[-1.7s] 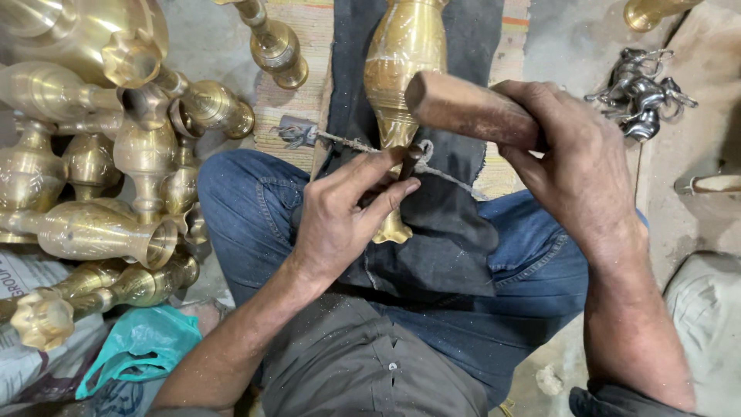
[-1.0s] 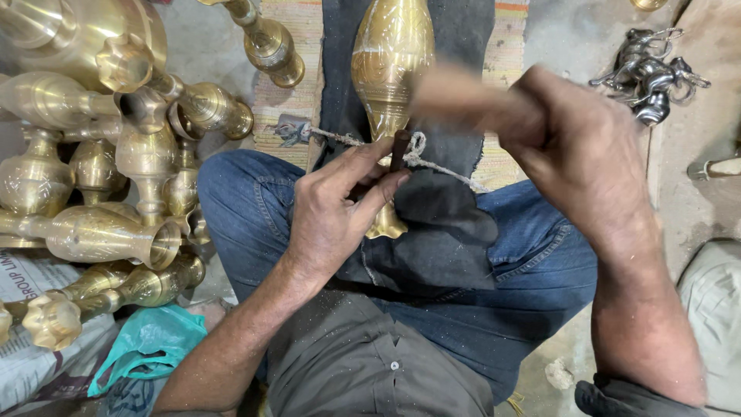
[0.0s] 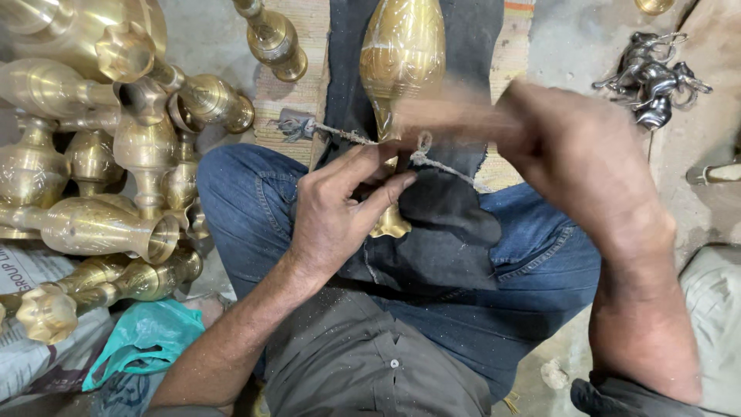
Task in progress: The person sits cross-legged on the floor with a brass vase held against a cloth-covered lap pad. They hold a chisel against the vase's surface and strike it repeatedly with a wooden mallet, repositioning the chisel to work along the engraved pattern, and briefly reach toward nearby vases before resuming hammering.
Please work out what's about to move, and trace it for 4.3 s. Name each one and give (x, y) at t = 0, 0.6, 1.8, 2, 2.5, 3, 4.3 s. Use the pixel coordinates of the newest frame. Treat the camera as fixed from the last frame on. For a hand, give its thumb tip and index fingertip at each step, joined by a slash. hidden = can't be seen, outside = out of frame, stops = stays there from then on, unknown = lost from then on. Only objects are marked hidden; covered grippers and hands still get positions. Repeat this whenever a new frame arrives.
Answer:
wooden mallet stick: (504, 125) (511, 94) (495, 127) (489, 122) (493, 126) (495, 101) (494, 107)
right hand: (500, 134)/(526, 103) (492, 130)/(514, 102) (489, 136)/(501, 107) (483, 135)/(502, 101) (485, 132)/(505, 108) (486, 125)/(507, 102) (486, 125)/(507, 92)

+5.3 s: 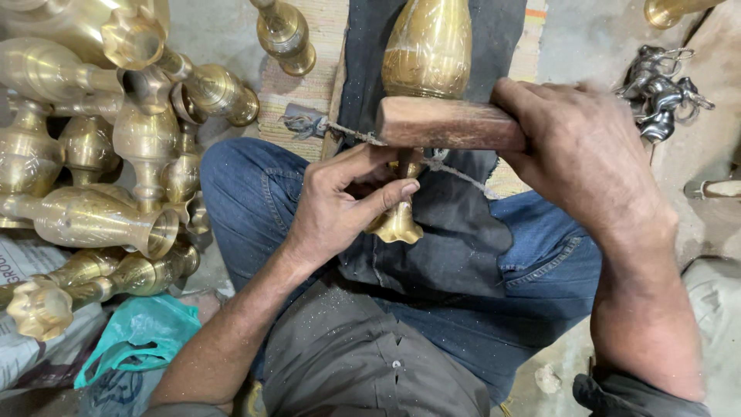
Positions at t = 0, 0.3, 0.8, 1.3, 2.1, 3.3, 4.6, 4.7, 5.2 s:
wooden mallet stick: (504, 127) (507, 110) (490, 106) (472, 44) (481, 41) (535, 164) (497, 22) (499, 25) (532, 133)
small metal chisel: (404, 162) (401, 159) (401, 160) (313, 159) (420, 173) (428, 173) (390, 157) (397, 163) (380, 193)
left hand: (409, 189)/(407, 154) (408, 190)/(408, 152) (405, 191)/(403, 159) (330, 170)/(324, 146) (426, 197)/(421, 157) (432, 194)/(427, 159) (407, 176)/(397, 143) (416, 177)/(401, 143) (413, 184)/(400, 164)
right hand: (497, 140)/(508, 105) (498, 127)/(518, 98) (482, 134)/(510, 104) (428, 108)/outside (428, 102)/outside (537, 172)/(541, 157) (450, 92)/outside (441, 91)/outside (527, 121)/(535, 89)

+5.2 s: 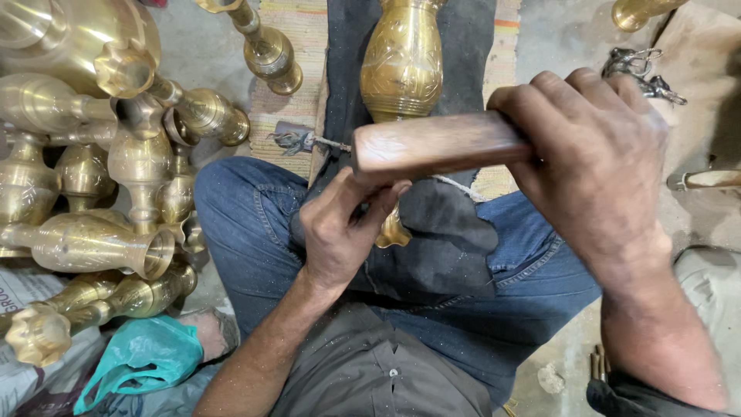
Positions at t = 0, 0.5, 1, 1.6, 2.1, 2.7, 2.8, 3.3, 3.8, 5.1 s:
wooden mallet stick: (504, 137) (513, 143) (515, 143) (517, 134) (504, 141) (499, 141) (505, 137) (509, 131) (525, 148) (527, 128)
small metal chisel: (368, 202) (366, 204) (388, 182) (394, 175) (390, 179) (386, 179) hidden hidden hidden (402, 158)
left hand: (399, 191)/(385, 173) (403, 192)/(387, 171) (401, 194)/(387, 177) (404, 191)/(388, 170) (402, 188)/(390, 161) (397, 185)/(388, 155) (394, 183)/(385, 159) (394, 180)/(378, 164) (407, 195)/(395, 171) (404, 185)/(399, 148)
right hand: (499, 126)/(502, 97) (510, 136)/(519, 115) (510, 148)/(518, 119) (512, 145)/(522, 117) (509, 144)/(521, 117) (503, 140)/(522, 114) (512, 136)/(524, 120) (516, 121)/(520, 108) (526, 149)/(531, 119) (516, 128)/(543, 120)

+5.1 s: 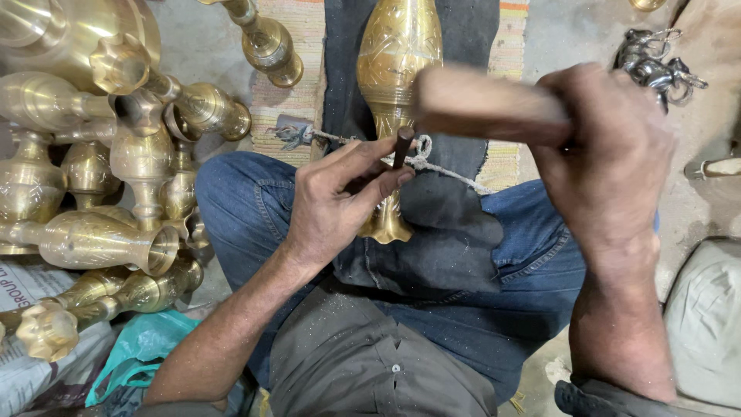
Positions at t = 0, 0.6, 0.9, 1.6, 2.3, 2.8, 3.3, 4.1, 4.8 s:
wooden mallet stick: (535, 116) (541, 91) (508, 128) (513, 126) (539, 99) (500, 132) (516, 123) (517, 118) (493, 89)
small metal chisel: (401, 151) (402, 151) (400, 155) (403, 154) (402, 156) (397, 161) (398, 158) (393, 158) (361, 143)
left hand: (404, 179)/(397, 140) (404, 181)/(395, 143) (405, 180)/(399, 142) (403, 184)/(401, 145) (397, 184)/(399, 146) (398, 183)/(402, 141) (403, 176)/(397, 142) (399, 186)/(399, 145) (376, 172)/(369, 135)
right hand: (522, 117)/(552, 107) (496, 133)/(524, 119) (510, 139)/(529, 116) (499, 139)/(521, 117) (495, 140)/(517, 122) (503, 142)/(523, 116) (504, 128)/(530, 118) (503, 126)/(528, 103) (474, 105)/(502, 75)

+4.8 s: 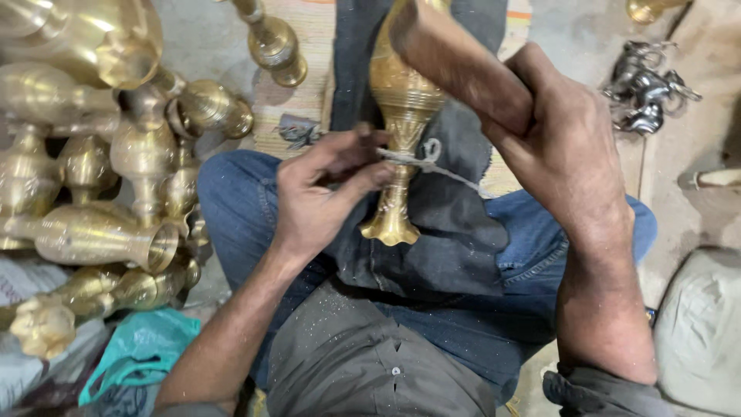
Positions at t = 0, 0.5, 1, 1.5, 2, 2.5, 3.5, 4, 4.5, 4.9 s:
wooden mallet stick: (500, 95) (515, 138) (566, 124) (548, 139) (543, 151) (560, 140) (549, 156) (539, 151) (471, 32) (498, 68)
small metal chisel: (368, 145) (412, 168) (421, 162) (416, 163) (414, 167) (412, 167) (431, 172) (413, 176) (359, 147) (426, 161)
left hand: (382, 174)/(376, 137) (406, 188)/(416, 157) (408, 186)/(424, 146) (406, 188)/(421, 148) (403, 188)/(417, 152) (400, 188)/(414, 151) (422, 196)/(439, 159) (405, 192)/(418, 161) (366, 167)/(361, 126) (415, 188)/(424, 147)
right hand: (482, 110)/(510, 82) (517, 137)/(529, 117) (532, 134)/(556, 124) (536, 145)/(569, 113) (547, 153)/(568, 134) (535, 158)/(567, 131) (550, 152)/(572, 159) (520, 146)/(551, 125) (422, 106)/outside (461, 115)/(502, 66)

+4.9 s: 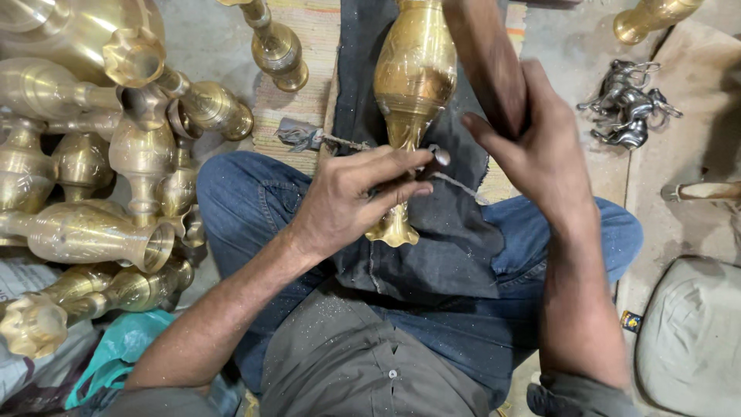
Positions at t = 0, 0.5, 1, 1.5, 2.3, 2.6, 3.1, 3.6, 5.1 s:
wooden mallet stick: (498, 81) (530, 160) (538, 143) (463, 44) (506, 97) (502, 93) (497, 114) (511, 107) (508, 152)
small metal chisel: (430, 167) (418, 171) (432, 164) (339, 153) (381, 163) (376, 155) (377, 167) (376, 168) (378, 188)
left hand: (418, 193)/(428, 154) (428, 195)/(429, 160) (427, 191)/(428, 154) (356, 167)/(345, 139) (398, 180)/(384, 152) (391, 176)/(372, 144) (389, 181)/(370, 149) (389, 188)/(370, 158) (387, 201)/(374, 181)
right hand: (462, 125)/(502, 80) (524, 159)/(543, 143) (513, 161)/(545, 147) (425, 112)/outside (500, 109)/(505, 65) (497, 119)/(511, 77) (491, 115)/(508, 98) (497, 117)/(522, 90) (503, 167)/(521, 133)

